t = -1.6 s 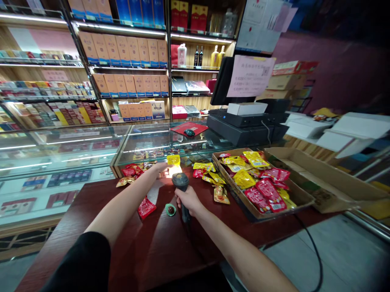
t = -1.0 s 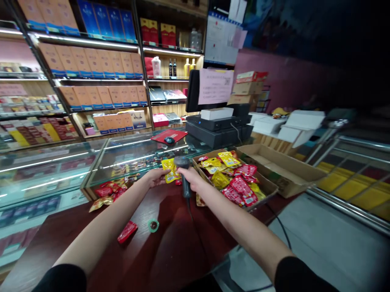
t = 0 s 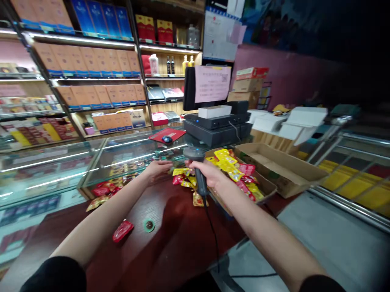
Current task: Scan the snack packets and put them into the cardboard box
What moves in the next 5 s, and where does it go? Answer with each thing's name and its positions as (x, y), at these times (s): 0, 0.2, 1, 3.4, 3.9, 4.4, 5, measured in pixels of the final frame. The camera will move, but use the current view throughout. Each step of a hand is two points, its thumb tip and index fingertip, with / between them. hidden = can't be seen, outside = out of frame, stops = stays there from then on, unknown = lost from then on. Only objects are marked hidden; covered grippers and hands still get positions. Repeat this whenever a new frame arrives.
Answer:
handheld barcode scanner: (197, 165) (162, 188) (146, 198) (161, 198) (207, 154) (203, 156) (185, 172)
red snack packet: (122, 231) (122, 231) (133, 216) (151, 177) (196, 153) hidden hidden
left hand: (174, 166)/(173, 164) (141, 187)/(142, 184) (133, 212)/(133, 195) (154, 177)/(150, 179) (195, 153)/(193, 153) (192, 156)/(190, 157) (111, 191)/(97, 183)
right hand: (190, 167)/(188, 163) (155, 190)/(153, 186) (141, 200)/(139, 197) (154, 198)/(153, 196) (199, 152)/(199, 152) (196, 155)/(196, 154) unknown

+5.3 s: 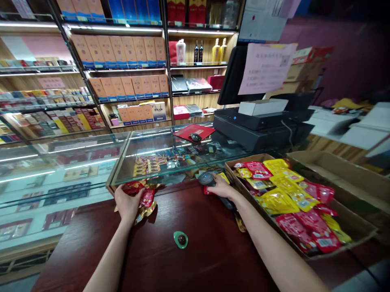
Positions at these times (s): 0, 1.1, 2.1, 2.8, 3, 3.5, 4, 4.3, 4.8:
handheld barcode scanner: (213, 186) (230, 206) (213, 223) (208, 254) (202, 257) (202, 268) (202, 269) (218, 244) (319, 184)
bunch of red and gold snack packets: (141, 199) (173, 220) (167, 226) stops
gold snack packet: hidden hidden (161, 209) (182, 208) (183, 205) (184, 207) (184, 205) (192, 204) (275, 166)
small red snack packet: (207, 190) (196, 228) stops
left hand: (142, 188)/(125, 183) (183, 191)/(181, 183) (161, 209)/(165, 206) (189, 206)/(183, 203) (189, 204)/(182, 201) (190, 206)/(183, 204) (190, 205)/(184, 203) (202, 206)/(196, 204) (285, 167)/(277, 167)
right hand: (209, 189)/(206, 180) (223, 208)/(218, 195) (205, 232)/(197, 220) (194, 257)/(195, 255) (189, 258)/(192, 264) (187, 267)/(191, 275) (188, 269)/(191, 277) (206, 244)/(202, 236) (303, 180)/(294, 175)

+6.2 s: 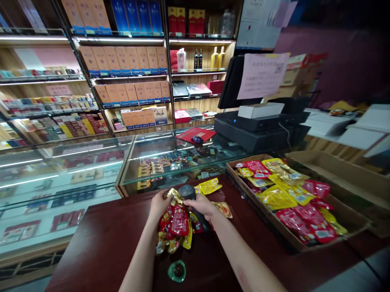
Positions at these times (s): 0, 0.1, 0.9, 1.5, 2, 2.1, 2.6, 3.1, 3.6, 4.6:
handheld barcode scanner: (191, 200) (192, 199) (221, 199) (206, 211) (195, 205) (195, 205) (199, 203) (247, 194) (384, 190) (210, 189)
gold snack packet: (174, 196) (175, 196) (195, 177) (189, 178) (183, 173) (183, 173) (183, 174) (221, 187) (330, 190) (318, 232)
left hand: (171, 196)/(169, 191) (172, 196)/(171, 193) (199, 178)/(197, 175) (192, 176)/(189, 175) (186, 174)/(184, 172) (186, 175)/(184, 173) (186, 175)/(184, 173) (235, 187)/(230, 186) (339, 191)/(333, 182) (180, 192)/(177, 187)
right hand: (184, 202)/(183, 200) (184, 201)/(183, 199) (209, 202)/(207, 198) (196, 211)/(199, 217) (186, 206)/(186, 207) (186, 206)/(187, 209) (190, 203)/(190, 203) (237, 192)/(233, 184) (362, 185)/(351, 179) (204, 190)/(202, 189)

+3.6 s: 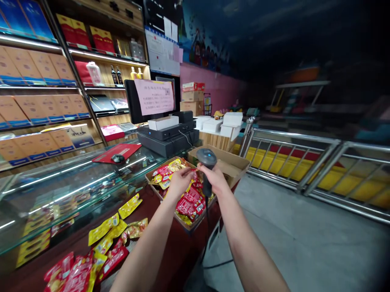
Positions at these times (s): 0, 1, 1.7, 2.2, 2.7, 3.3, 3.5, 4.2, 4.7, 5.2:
handheld barcode scanner: (207, 167) (116, 213) (114, 215) (112, 237) (94, 274) (88, 284) (88, 282) (105, 242) (147, 208) (211, 167)
gold snack packet: (196, 174) (193, 208) stops
yellow snack packet: (104, 230) (104, 230) (91, 223) (80, 230) (82, 222) (86, 219) (87, 218) (95, 223) (135, 201) (196, 171)
left hand: (194, 174)/(194, 169) (77, 235)/(77, 229) (77, 227)/(70, 220) (76, 229)/(80, 229) (76, 222)/(76, 222) (80, 219)/(79, 220) (81, 218)/(79, 220) (90, 223)/(92, 222) (129, 208)/(123, 206) (197, 167)/(192, 165)
right hand: (198, 167)/(197, 165) (108, 217)/(108, 217) (102, 222)/(103, 219) (99, 247)/(98, 239) outside/(83, 279) outside outside (89, 255)/(89, 247) (136, 213)/(135, 207) (202, 169)/(201, 167)

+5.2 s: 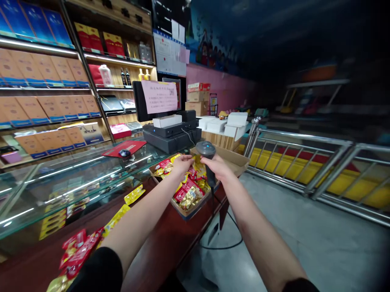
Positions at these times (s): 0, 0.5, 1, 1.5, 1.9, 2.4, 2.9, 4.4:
handheld barcode scanner: (207, 159) (161, 168) (127, 201) (123, 205) (117, 203) (111, 224) (104, 239) (151, 177)
yellow snack packet: (196, 165) (209, 177) stops
yellow snack packet: (115, 218) (115, 218) (115, 218) (114, 215) (107, 217) (96, 208) (95, 208) (137, 179)
left hand: (195, 159)/(192, 158) (142, 171)/(139, 169) (105, 209)/(104, 205) (117, 216)/(119, 210) (113, 214)/(108, 216) (100, 205)/(102, 203) (98, 205)/(99, 204) (142, 175)/(141, 176)
right hand: (199, 160)/(199, 159) (154, 173)/(153, 170) (121, 206)/(119, 204) (117, 210)/(115, 208) (109, 211)/(106, 206) (97, 237)/(103, 233) (92, 252)/(96, 250) (144, 181)/(144, 179)

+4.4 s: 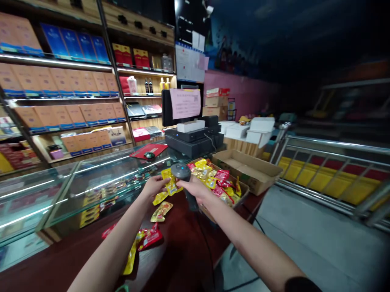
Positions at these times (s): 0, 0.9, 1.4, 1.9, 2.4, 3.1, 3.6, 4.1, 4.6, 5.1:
handheld barcode scanner: (184, 180) (193, 167) (168, 190) (167, 190) (161, 200) (157, 210) (155, 210) (160, 205) (195, 178) (221, 165)
yellow snack packet: (160, 197) (160, 197) (160, 197) (155, 193) (144, 186) (150, 184) (149, 185) (149, 185) (181, 178) (203, 168)
left hand: (173, 178)/(171, 179) (179, 170)/(176, 168) (153, 197)/(152, 194) (151, 193)/(146, 190) (148, 187)/(145, 184) (149, 186)/(148, 183) (148, 186)/(148, 183) (148, 186)/(148, 185) (181, 178)/(179, 175) (200, 166)/(195, 161)
right hand: (177, 184)/(176, 182) (186, 167)/(187, 167) (161, 192)/(161, 190) (161, 192)/(161, 191) (153, 202)/(153, 201) (151, 215)/(151, 216) (149, 215)/(149, 214) (153, 208)/(153, 203) (188, 179)/(185, 176) (213, 164)/(212, 162)

